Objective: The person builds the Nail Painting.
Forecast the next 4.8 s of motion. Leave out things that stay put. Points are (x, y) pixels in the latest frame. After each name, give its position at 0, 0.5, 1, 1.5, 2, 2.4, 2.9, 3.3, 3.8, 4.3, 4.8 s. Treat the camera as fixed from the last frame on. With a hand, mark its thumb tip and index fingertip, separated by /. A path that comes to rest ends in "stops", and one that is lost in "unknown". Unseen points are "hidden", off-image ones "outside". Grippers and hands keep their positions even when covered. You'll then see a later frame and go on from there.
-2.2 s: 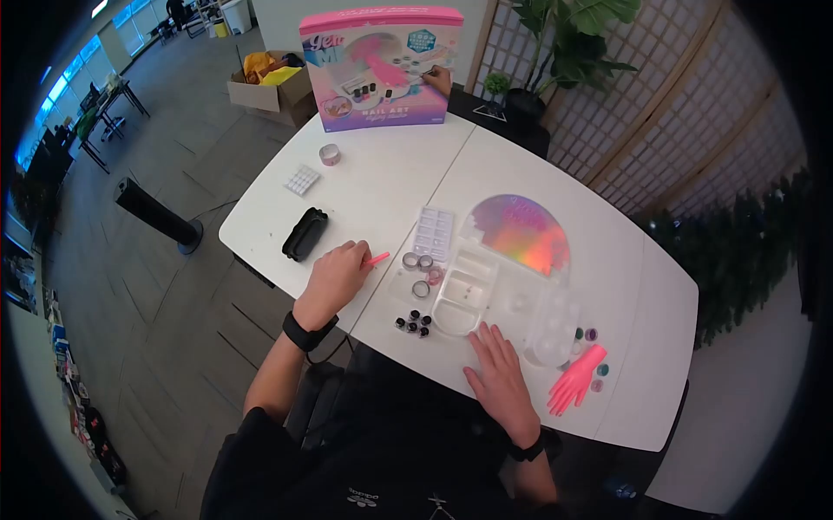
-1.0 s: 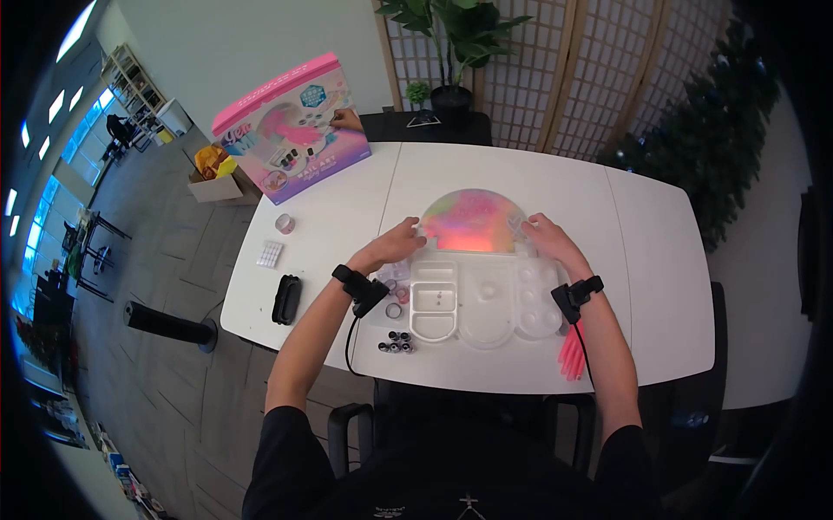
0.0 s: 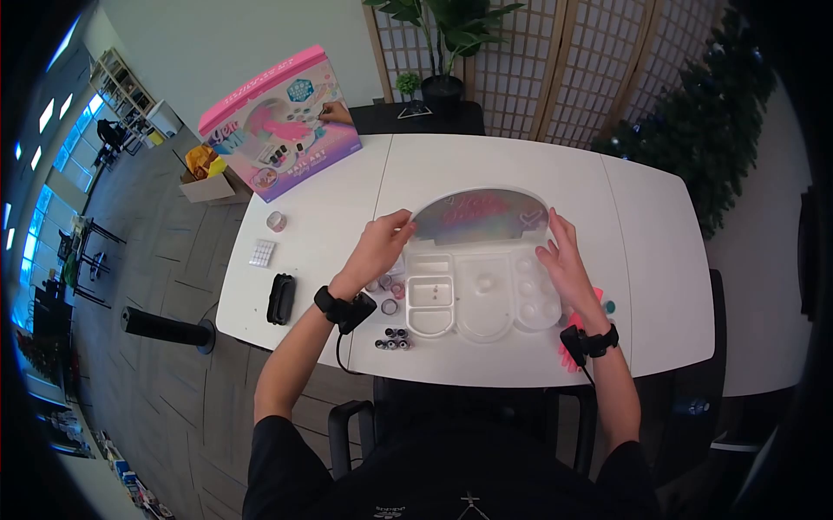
holographic semicircular backdrop panel: (479, 217) (483, 222) (482, 224) (483, 231) (491, 236) (494, 236) (481, 238) stops
small pink nail file: (341, 302) (341, 302) (341, 302) (341, 302) (341, 302) (342, 300) (343, 299) (344, 297) (371, 260) (431, 258) (435, 263)
left hand: (412, 226)/(409, 230) (417, 226)/(412, 226) (419, 229)/(415, 232) (418, 238)/(414, 237) (481, 207)/(483, 207) (500, 212)/(493, 224) (481, 189)/(488, 193) (339, 302)/(330, 296) (359, 267)/(351, 264) (417, 261)/(408, 256) (420, 264)/(406, 259)
right hand: (537, 249)/(550, 208) (477, 334)/(482, 281) (468, 340)/(467, 300) stops

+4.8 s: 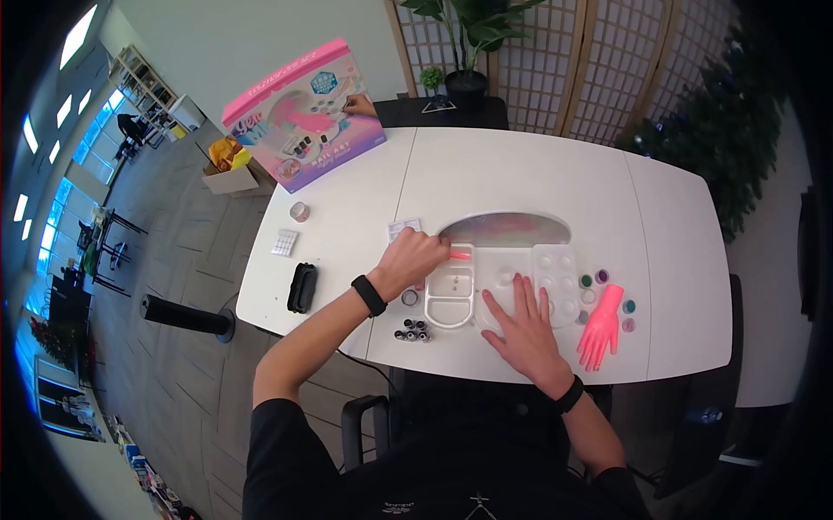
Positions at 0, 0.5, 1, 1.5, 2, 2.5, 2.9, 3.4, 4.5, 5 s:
clear tray of artificial nails: (404, 229) (404, 229) (403, 239) (410, 227) (446, 240) stops
blue patterned nail foil roll: (410, 298) (410, 298) (410, 298) (410, 298) (410, 298) (410, 298) (410, 298) (405, 297) (452, 348) (456, 354)
left hand: (442, 255)/(428, 250) (392, 229)/(378, 223) (409, 252)/(388, 213) (407, 234)/(400, 223) (436, 242)/(428, 233) (438, 248)/(428, 233) (432, 252)/(427, 225) (391, 305)/(400, 298) (449, 367)/(440, 354) (449, 369)/(449, 365)

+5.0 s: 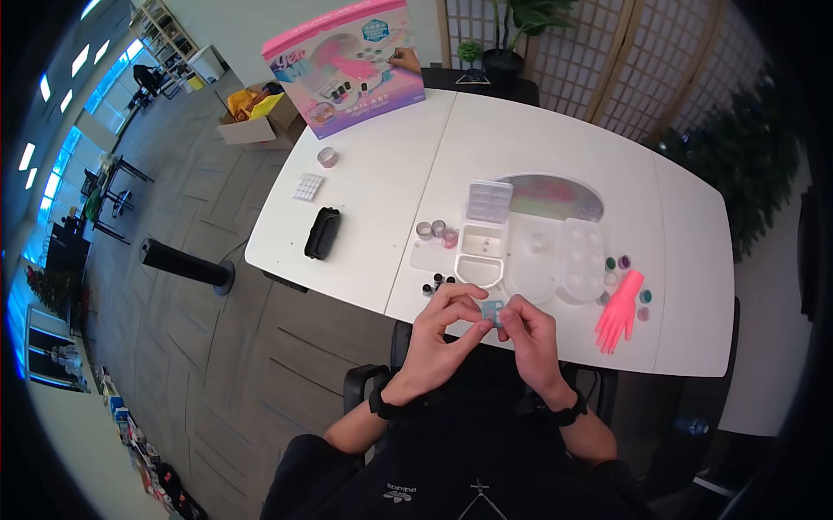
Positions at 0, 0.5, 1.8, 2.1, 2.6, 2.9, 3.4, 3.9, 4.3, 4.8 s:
blue patterned nail foil roll: (492, 312) (487, 308) (517, 309) (519, 309) (516, 301) (511, 309) (509, 306) (508, 307) (508, 298) (496, 280)
left hand: (484, 327)/(486, 322) (477, 318)/(474, 323) (510, 321)/(508, 317) (514, 318)/(509, 321) (508, 302)/(503, 308) (508, 304)/(504, 310) (504, 316)/(503, 315) (503, 317)/(501, 314) (499, 305)/(500, 289) (488, 285)/(491, 270)
right hand: (500, 309)/(498, 328) (483, 327)/(493, 322) (526, 322)/(521, 320) (526, 319)/(523, 319) (518, 324)/(529, 304) (503, 322)/(515, 298) (504, 318)/(511, 294) (506, 318)/(509, 299) (508, 309)/(513, 292) (500, 295)/(502, 271)

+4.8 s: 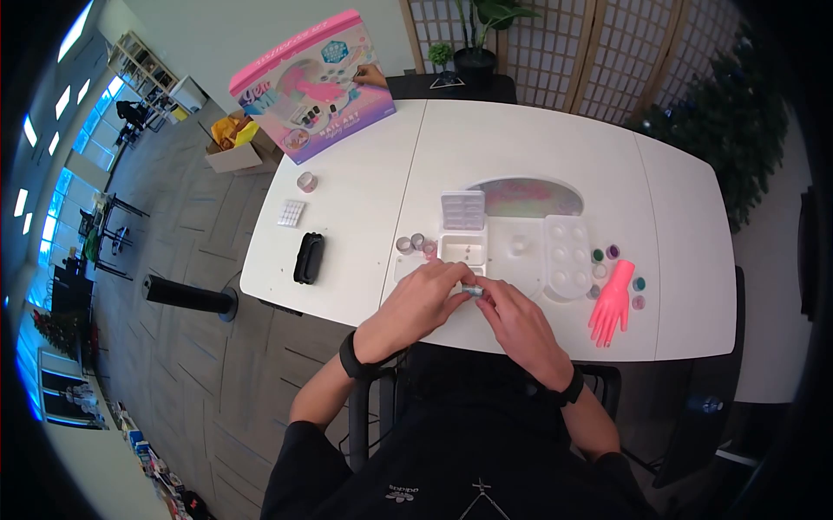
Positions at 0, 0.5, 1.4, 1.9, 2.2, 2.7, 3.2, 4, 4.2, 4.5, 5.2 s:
blue patterned nail foil roll: (472, 290) (458, 254) (459, 254) (456, 253) stops
left hand: (465, 296)/(467, 280) (446, 255)/(443, 254) (443, 255)/(445, 253) (444, 256)/(443, 258) (444, 247)/(442, 247) (421, 258)/(422, 250) (424, 257)/(423, 253) (422, 267)/(425, 260) (423, 268)/(426, 261) stops

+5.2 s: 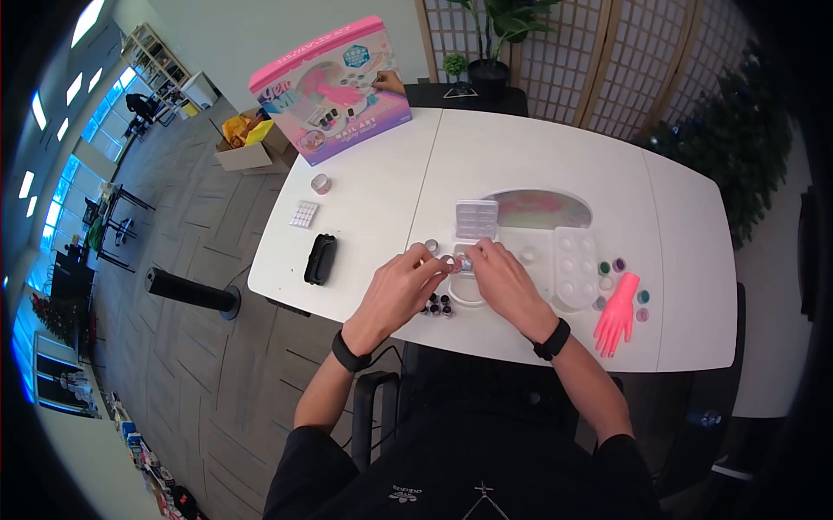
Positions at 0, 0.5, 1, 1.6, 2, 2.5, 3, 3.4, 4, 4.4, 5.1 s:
pink patterned nail foil roll: (452, 264) (471, 281) (482, 285) (476, 279) (473, 283) (483, 278) (487, 278) (481, 280) (477, 278) (477, 280) (482, 271)
left hand: (441, 278)/(447, 267) (449, 301)/(466, 290) (468, 309)/(474, 296) (463, 292)/(465, 279) (460, 289)/(461, 279) (472, 301)/(467, 287) (476, 297)/(470, 291) (469, 294)/(469, 287) (469, 285)/(467, 281) (470, 290)/(468, 281) (472, 278)/(478, 266)
right hand: (480, 266)/(472, 253) (485, 279)/(473, 283) (491, 272)/(483, 289) (496, 286)/(477, 276) (478, 300)/(471, 282) (486, 283)/(484, 282) (504, 282)/(484, 280) (504, 290)/(481, 283) (485, 285)/(479, 275) (483, 286)/(478, 285) (481, 272)/(482, 275)

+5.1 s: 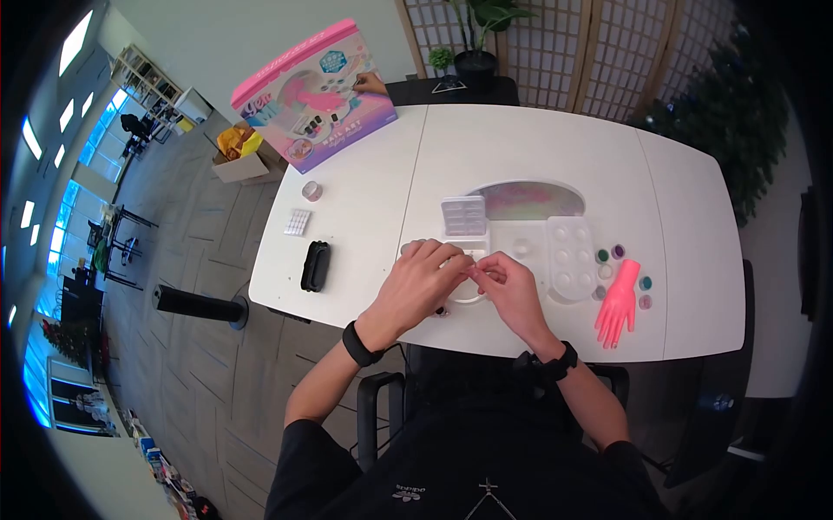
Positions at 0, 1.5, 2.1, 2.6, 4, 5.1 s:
pink patterned nail foil roll: (471, 269) (458, 253) (454, 249) (447, 252) stops
white patterned nail foil roll: hidden hidden hidden hidden (449, 284) (466, 302)
left hand: (461, 277)/(465, 264) (452, 255)/(446, 250) (446, 258)/(446, 251) (442, 259)/(447, 244) (417, 299)/(442, 290) (447, 322)/(456, 313)
right hand: (471, 270)/(472, 273) (471, 280)/(464, 267) (468, 272)/(462, 262) (464, 269)/(456, 253) (471, 281)/(459, 290) (477, 285)/(471, 302)

